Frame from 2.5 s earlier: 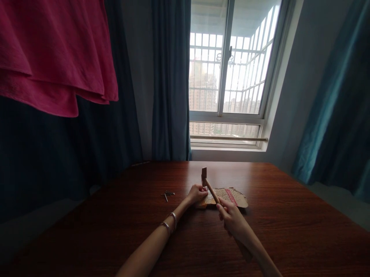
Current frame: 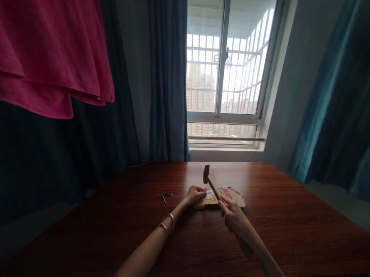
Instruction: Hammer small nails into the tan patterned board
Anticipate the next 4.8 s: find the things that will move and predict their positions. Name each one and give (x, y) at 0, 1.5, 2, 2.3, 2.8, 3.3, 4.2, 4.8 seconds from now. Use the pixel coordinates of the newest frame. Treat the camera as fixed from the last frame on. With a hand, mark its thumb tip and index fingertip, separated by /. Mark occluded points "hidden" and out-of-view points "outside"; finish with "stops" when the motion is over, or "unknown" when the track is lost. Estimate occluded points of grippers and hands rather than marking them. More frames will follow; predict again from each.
wooden-handled hammer: (220, 199) (219, 200) (219, 201) (219, 202) (218, 201) (219, 202) (219, 201) (235, 199)
left hand: (207, 194)/(206, 195) (207, 194)/(206, 194) (207, 194)/(206, 193) (206, 194)/(206, 193) (207, 194)/(206, 194) (207, 194)/(206, 194) (207, 194)/(206, 194) (202, 198)/(202, 185)
right hand: (218, 202)/(215, 204) (218, 203)/(215, 205) (218, 204)/(215, 207) (218, 203)/(215, 207) (218, 204)/(215, 207) (218, 204)/(216, 207) (218, 204)/(215, 206) (233, 202)/(231, 197)

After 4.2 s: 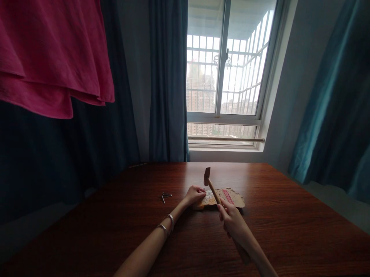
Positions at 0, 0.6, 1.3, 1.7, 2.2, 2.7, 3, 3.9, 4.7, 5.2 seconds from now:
wooden-handled hammer: (219, 201) (235, 199) (255, 204) (256, 205) (257, 207) (257, 208) (260, 213) stops
left hand: (206, 194)/(206, 194) (201, 199)/(202, 185) (200, 210)/(202, 189) (200, 210)/(202, 189) (201, 210)/(202, 189) (200, 210)/(202, 188) (199, 208)/(199, 183) (167, 201)/(162, 204) (164, 201)/(163, 200) unknown
right hand: (218, 204)/(215, 206) (232, 203)/(230, 197) (257, 211)/(256, 207) (256, 209)/(259, 214) (258, 209)/(262, 214) (257, 207)/(262, 206) (234, 216)/(229, 214) (234, 223)/(229, 225) stops

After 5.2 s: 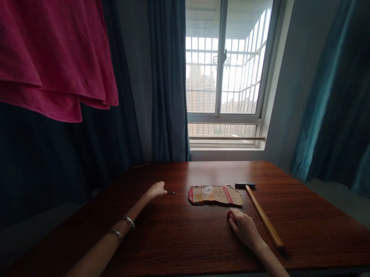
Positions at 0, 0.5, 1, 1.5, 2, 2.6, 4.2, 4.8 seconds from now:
small metal nail: hidden hidden (207, 198) (210, 182) (208, 187) stops
right hand: (233, 218)/(229, 219) (210, 199)/(207, 201) (209, 198)/(208, 199) (210, 184)/(209, 186) stops

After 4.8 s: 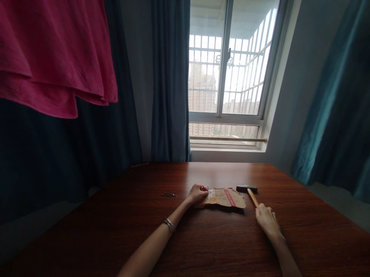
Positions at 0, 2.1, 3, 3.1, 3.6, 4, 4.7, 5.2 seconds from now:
wooden-handled hammer: (258, 209) hidden (226, 197) (227, 197) (224, 197) stops

